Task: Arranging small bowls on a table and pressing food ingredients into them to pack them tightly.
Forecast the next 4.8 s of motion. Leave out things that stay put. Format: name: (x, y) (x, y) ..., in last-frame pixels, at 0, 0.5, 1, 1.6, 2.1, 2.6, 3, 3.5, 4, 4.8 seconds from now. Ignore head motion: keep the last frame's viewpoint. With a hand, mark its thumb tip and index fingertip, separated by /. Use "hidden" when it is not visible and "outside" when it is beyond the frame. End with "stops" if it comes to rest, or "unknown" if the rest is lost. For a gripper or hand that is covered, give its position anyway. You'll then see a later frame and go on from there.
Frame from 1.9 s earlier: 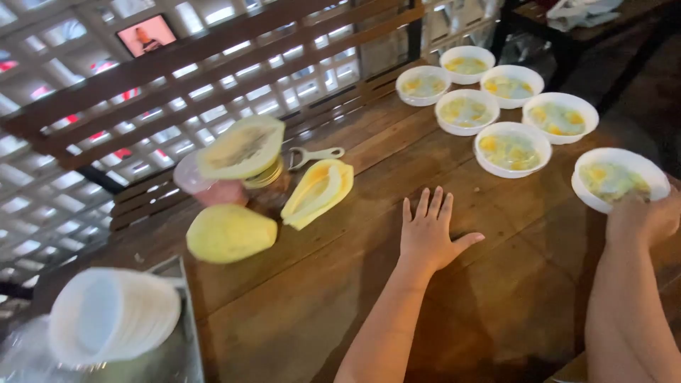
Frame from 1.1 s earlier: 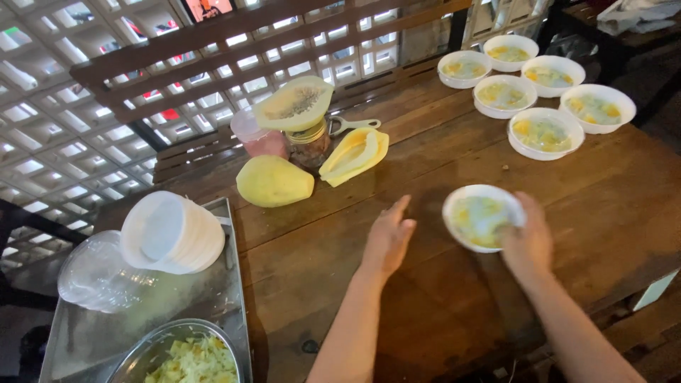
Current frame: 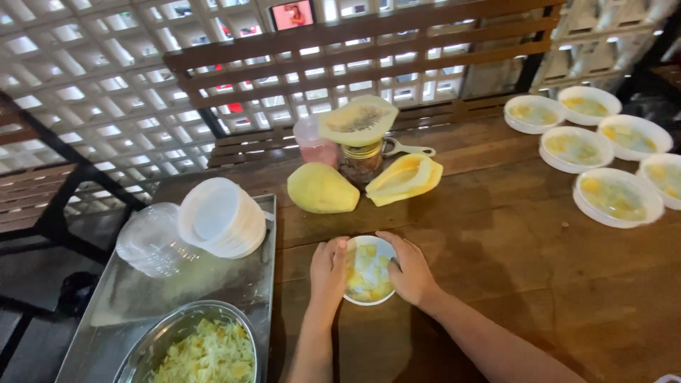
white bowl of shredded papaya: (367, 270) (363, 275) (366, 278) (365, 281) (361, 285) (361, 286) (363, 284) (360, 284) (353, 279) (353, 279)
left hand: (341, 240)/(349, 238) (340, 238)/(346, 242) (340, 237)/(343, 267) (338, 242)/(340, 251) (325, 365)/(314, 365) (159, 253)/(123, 231) (235, 242)/(227, 212) (220, 230)/(218, 225) (241, 241)/(239, 233) (243, 244)/(242, 234)
right hand: (397, 261)/(380, 234) (382, 251)/(371, 238) (383, 253)/(372, 243) (383, 251)/(371, 244) (379, 256)/(368, 250) (377, 255)/(367, 250) (381, 251)/(370, 249) (379, 252)/(369, 249) (308, 226)/(302, 217) (235, 254)/(247, 178)

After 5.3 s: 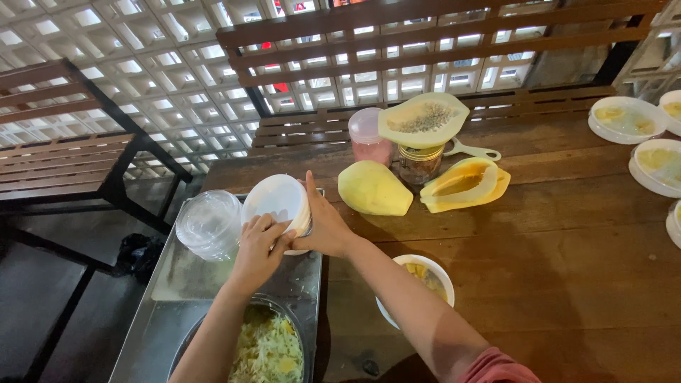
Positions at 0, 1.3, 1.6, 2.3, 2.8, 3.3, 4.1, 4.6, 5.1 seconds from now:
left hand: (295, 233)/(293, 227) (296, 234)/(296, 229) (292, 237)/(293, 230) (265, 196)/(234, 190) (231, 181)/(265, 180) (235, 184)/(268, 181) (234, 176)/(267, 181) (254, 179)/(260, 183) (343, 260)/(335, 240)
right hand: (290, 246)/(309, 171) (286, 245)/(310, 177) (284, 246)/(304, 179) (272, 187)/(299, 168) (289, 189)/(291, 176) (293, 182)/(286, 181) (291, 181)/(287, 179) (281, 189)/(282, 168) (414, 239)/(410, 219)

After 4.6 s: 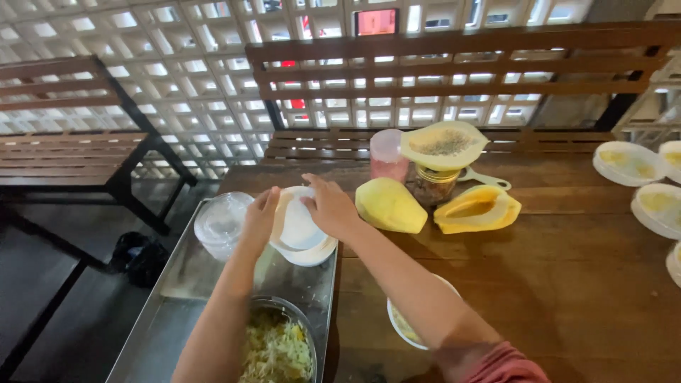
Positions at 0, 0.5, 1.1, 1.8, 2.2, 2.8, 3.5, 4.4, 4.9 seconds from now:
white bowl of shredded papaya: (422, 313) (422, 313) (443, 314) (437, 312) (439, 312) (466, 313) (607, 343) outside outside
clear plastic lid: hidden hidden (234, 216) (230, 211) (226, 190) (445, 300) (553, 330) (663, 360) (629, 302)
left hand: (279, 185)/(281, 189) (361, 271)/(354, 252) (265, 223)/(241, 195) (259, 223)/(204, 183) (260, 208)/(200, 161) (433, 369)/(462, 276) outside/(583, 317) outside (630, 324)/(634, 291)
right hand: (303, 197)/(305, 177) (430, 257)/(426, 238) (452, 294)/(447, 270) (449, 303)/(445, 274) (449, 302)/(445, 274) (476, 293)/(465, 270) (591, 338)/(588, 302) outside (642, 298)/(639, 271)

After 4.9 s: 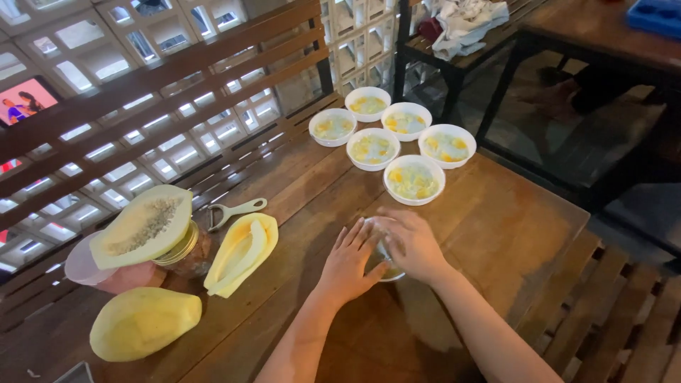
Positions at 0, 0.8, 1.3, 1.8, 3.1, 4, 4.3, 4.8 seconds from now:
white bowl of shredded papaya: (382, 249) (381, 247) (378, 249) (373, 248) (364, 251) (377, 262) (377, 259) (367, 253)
clear plastic lid: (382, 247) (381, 244) (378, 247) (373, 246) (364, 249) (377, 260) (376, 257) (367, 251)
left hand: (390, 265)/(381, 235) (381, 251)/(372, 224) (417, 297)/(383, 262) (397, 266)/(378, 243) (392, 261)/(357, 219) (390, 272)/(388, 227) (389, 259)/(382, 223) (387, 255)/(361, 220)
right hand: (387, 238)/(373, 221) (394, 268)/(397, 242) (370, 234)/(362, 229) (361, 242)/(354, 240) (376, 250)/(375, 219) (367, 233)/(359, 230) (384, 233)/(378, 227) (382, 257)/(389, 221)

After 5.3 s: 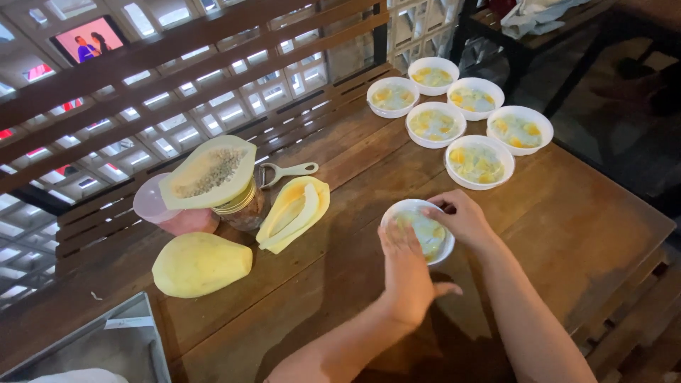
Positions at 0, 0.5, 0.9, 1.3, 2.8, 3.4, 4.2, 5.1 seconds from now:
white bowl of shredded papaya: (417, 232) (426, 235) (427, 234) (423, 234) (415, 249) (389, 258) (317, 313) (305, 327)
clear plastic lid: (417, 230) (426, 233) (427, 232) (423, 232) (415, 247) (389, 256) (315, 311) (304, 325)
left hand: (461, 294)/(407, 222) (446, 254)/(422, 229) (447, 256)/(432, 205) (445, 240)/(426, 200) (440, 266)/(429, 209) (397, 244)/(381, 217) (325, 310)/(292, 294) (299, 314)/(285, 294)
right hand: (423, 210)/(425, 208) (415, 205)/(410, 202) (426, 197)/(421, 187) (445, 227)/(441, 201) (409, 212)/(406, 213) (406, 246)/(402, 222) (303, 285)/(289, 282) (312, 309)/(299, 277)

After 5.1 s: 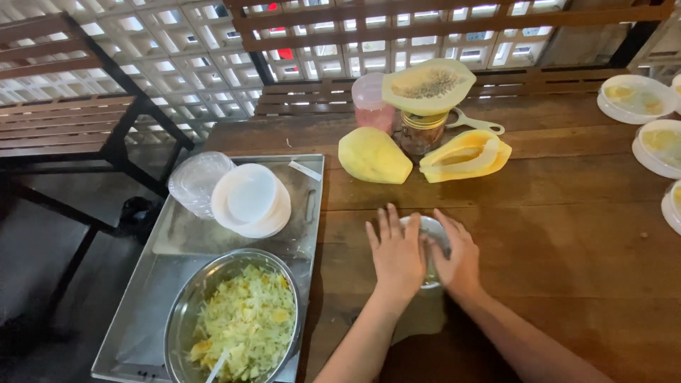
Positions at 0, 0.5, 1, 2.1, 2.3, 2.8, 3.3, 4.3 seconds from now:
left hand: (421, 238)/(417, 216) (416, 253)/(402, 211) (425, 248)/(399, 198) (414, 254)/(411, 210) (402, 239)/(387, 219) (419, 250)/(390, 255) (429, 242)/(422, 246) (426, 236)/(421, 242)
right hand: (430, 242)/(435, 211) (423, 235)/(435, 197) (399, 224)/(393, 225) (420, 258)/(425, 224) (424, 241)/(432, 212) (409, 215)/(390, 212) (409, 212)/(397, 209) (433, 267)/(423, 237)

